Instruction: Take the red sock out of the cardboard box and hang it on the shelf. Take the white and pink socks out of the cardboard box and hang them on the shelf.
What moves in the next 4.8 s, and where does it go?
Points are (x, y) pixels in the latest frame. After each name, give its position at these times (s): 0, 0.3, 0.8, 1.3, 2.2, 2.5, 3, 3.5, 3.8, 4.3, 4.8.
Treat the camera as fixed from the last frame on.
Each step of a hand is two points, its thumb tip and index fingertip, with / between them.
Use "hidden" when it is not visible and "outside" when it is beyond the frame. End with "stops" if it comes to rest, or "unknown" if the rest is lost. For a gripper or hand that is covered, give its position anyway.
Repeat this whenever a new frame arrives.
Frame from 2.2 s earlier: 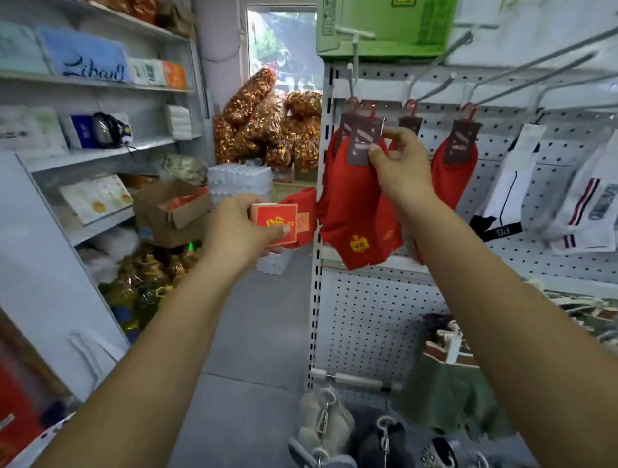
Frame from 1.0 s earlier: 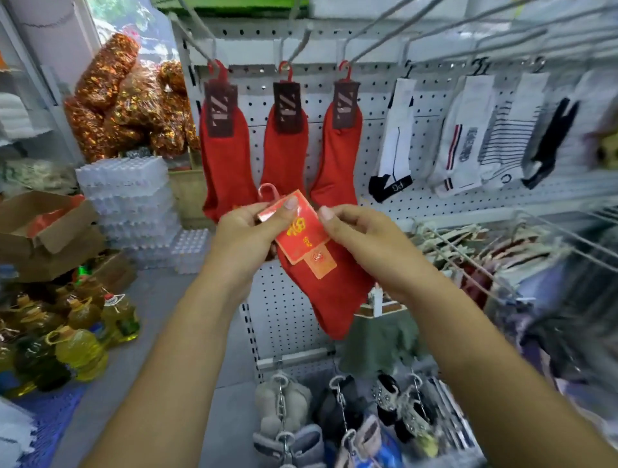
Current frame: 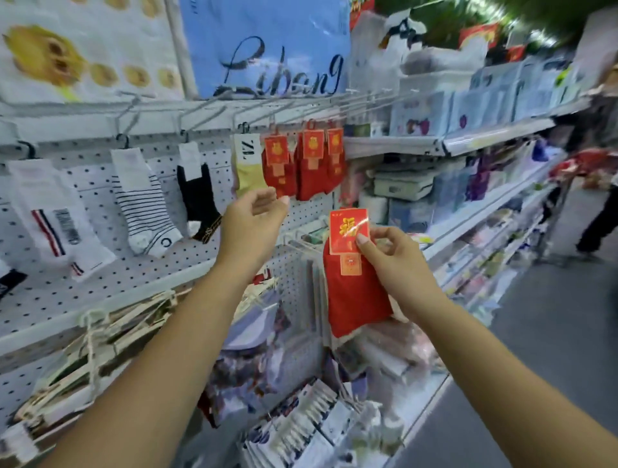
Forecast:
red socks with orange-red label: (353, 273) (358, 220) (349, 182) (329, 162) (319, 165) (319, 165) (319, 165) hidden hidden hidden hidden
left hand: (287, 195)/(282, 190) (317, 151)/(305, 142) (314, 126)/(292, 114) (315, 129)/(300, 121) (319, 156)/(303, 138) (338, 188)/(323, 175) (348, 285)/(320, 276) outside unknown
right hand: (358, 233)/(361, 237) (362, 186)/(364, 190) (353, 154)/(353, 156) (334, 140)/(336, 135) (338, 163)/(334, 155) (352, 183)/(345, 171) (359, 275)/(339, 253) outside outside outside unknown

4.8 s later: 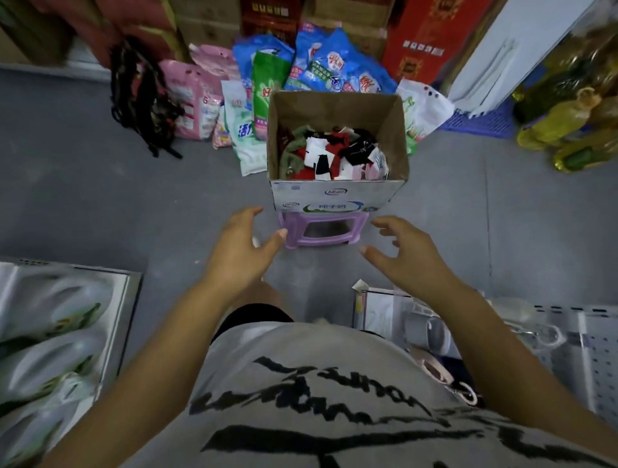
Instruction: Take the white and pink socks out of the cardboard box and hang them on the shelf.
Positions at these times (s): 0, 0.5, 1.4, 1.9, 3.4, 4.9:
white socks with black stripe: hidden (313, 149) (316, 153) (306, 144) (306, 126) (314, 188)
pink socks with bear motif: hidden hidden hidden (336, 159) (355, 134) (322, 231)
left hand: (283, 230)/(261, 207) (273, 129)/(261, 130) (270, 109)/(270, 113) (314, 130)/(307, 146) (305, 110)/(307, 113) (316, 198)/(335, 192)
right hand: (361, 249)/(367, 222) (327, 155)/(336, 157) (331, 141)/(330, 152) (350, 136)/(344, 148) (377, 134)/(369, 140) (351, 240)/(348, 241)

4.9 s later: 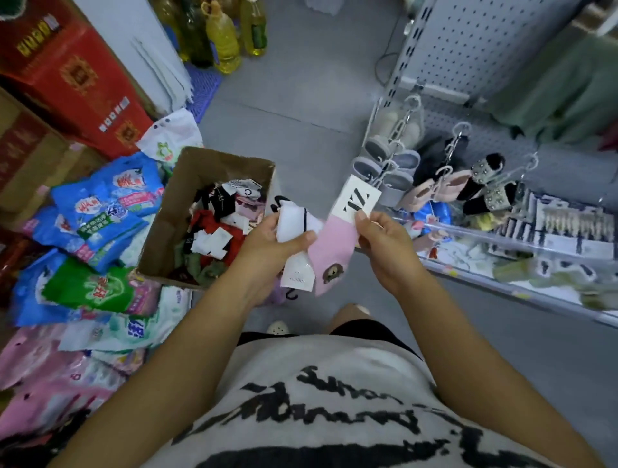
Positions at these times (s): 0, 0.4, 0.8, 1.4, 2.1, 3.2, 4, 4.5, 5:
white socks with black stripe: (297, 239) (445, 258) outside outside outside outside outside outside outside
pink socks with bear motif: (338, 241) (560, 285) outside outside outside outside outside outside outside
left hand: (312, 237)/(304, 220) (451, 272)/(450, 247) outside outside outside outside outside outside outside
right hand: (354, 216)/(352, 219) (547, 269)/(547, 272) outside outside outside outside outside outside outside

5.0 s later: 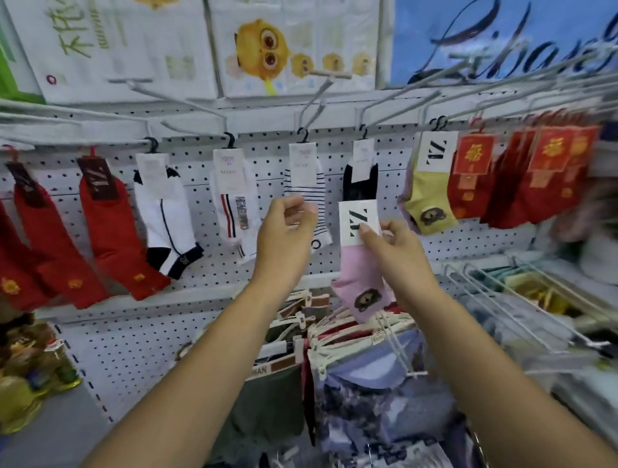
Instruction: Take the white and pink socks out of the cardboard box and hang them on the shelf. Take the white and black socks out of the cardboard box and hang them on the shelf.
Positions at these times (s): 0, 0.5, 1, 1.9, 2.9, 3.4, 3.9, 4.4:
pink socks with bear motif: (361, 262) (494, 214) (478, 179) (461, 187) (442, 286) hidden hidden hidden
left hand: (311, 205)/(308, 200) (458, 136)/(446, 124) (490, 110)/(492, 103) (480, 121)/(482, 110) outside outside unknown
right hand: (363, 222)/(363, 230) (486, 178)/(493, 169) (471, 145)/(474, 136) (450, 170)/(455, 166) outside outside outside outside

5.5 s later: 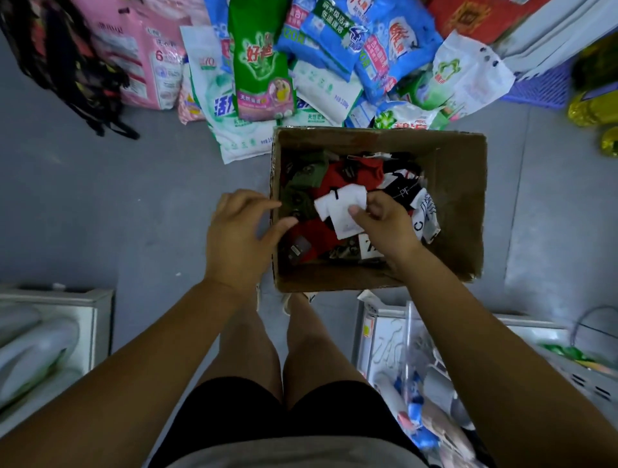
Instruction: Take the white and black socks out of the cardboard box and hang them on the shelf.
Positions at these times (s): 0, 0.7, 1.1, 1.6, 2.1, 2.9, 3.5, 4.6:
white socks with black stripe: (342, 208) (327, 229) (334, 234) (335, 240) (388, 463) outside outside outside
black socks with white heel: (403, 189) (396, 193) (395, 189) (463, 224) (469, 430) outside outside outside
left hand: (291, 222)/(277, 207) (316, 213)/(313, 222) (320, 215)/(322, 223) (327, 208)/(315, 193) (523, 440)/(471, 436) outside outside outside
right hand: (353, 209)/(354, 207) (402, 201)/(397, 211) (399, 186)/(389, 196) (481, 232)/(456, 224) outside/(502, 444) outside outside outside

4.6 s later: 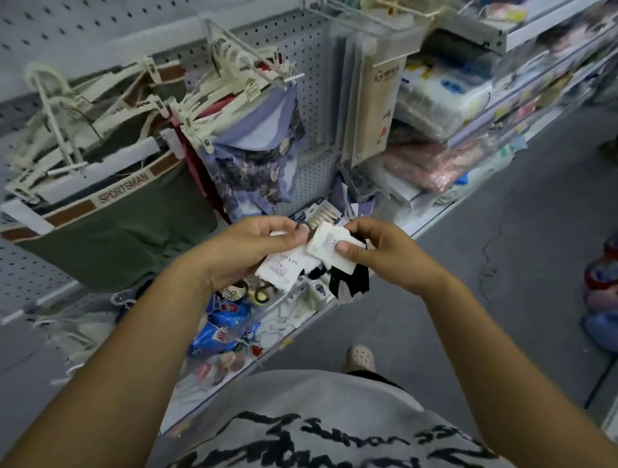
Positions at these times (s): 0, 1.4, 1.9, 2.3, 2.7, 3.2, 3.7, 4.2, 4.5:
white socks with black stripe: (288, 262) (124, 137) outside outside outside outside outside outside outside
black socks with white heel: (344, 262) (198, 103) outside outside outside outside outside stops
left hand: (307, 241)/(312, 240) (5, 49)/(15, 43) outside outside outside outside outside unknown
right hand: (337, 245)/(339, 243) outside outside outside outside outside outside outside outside

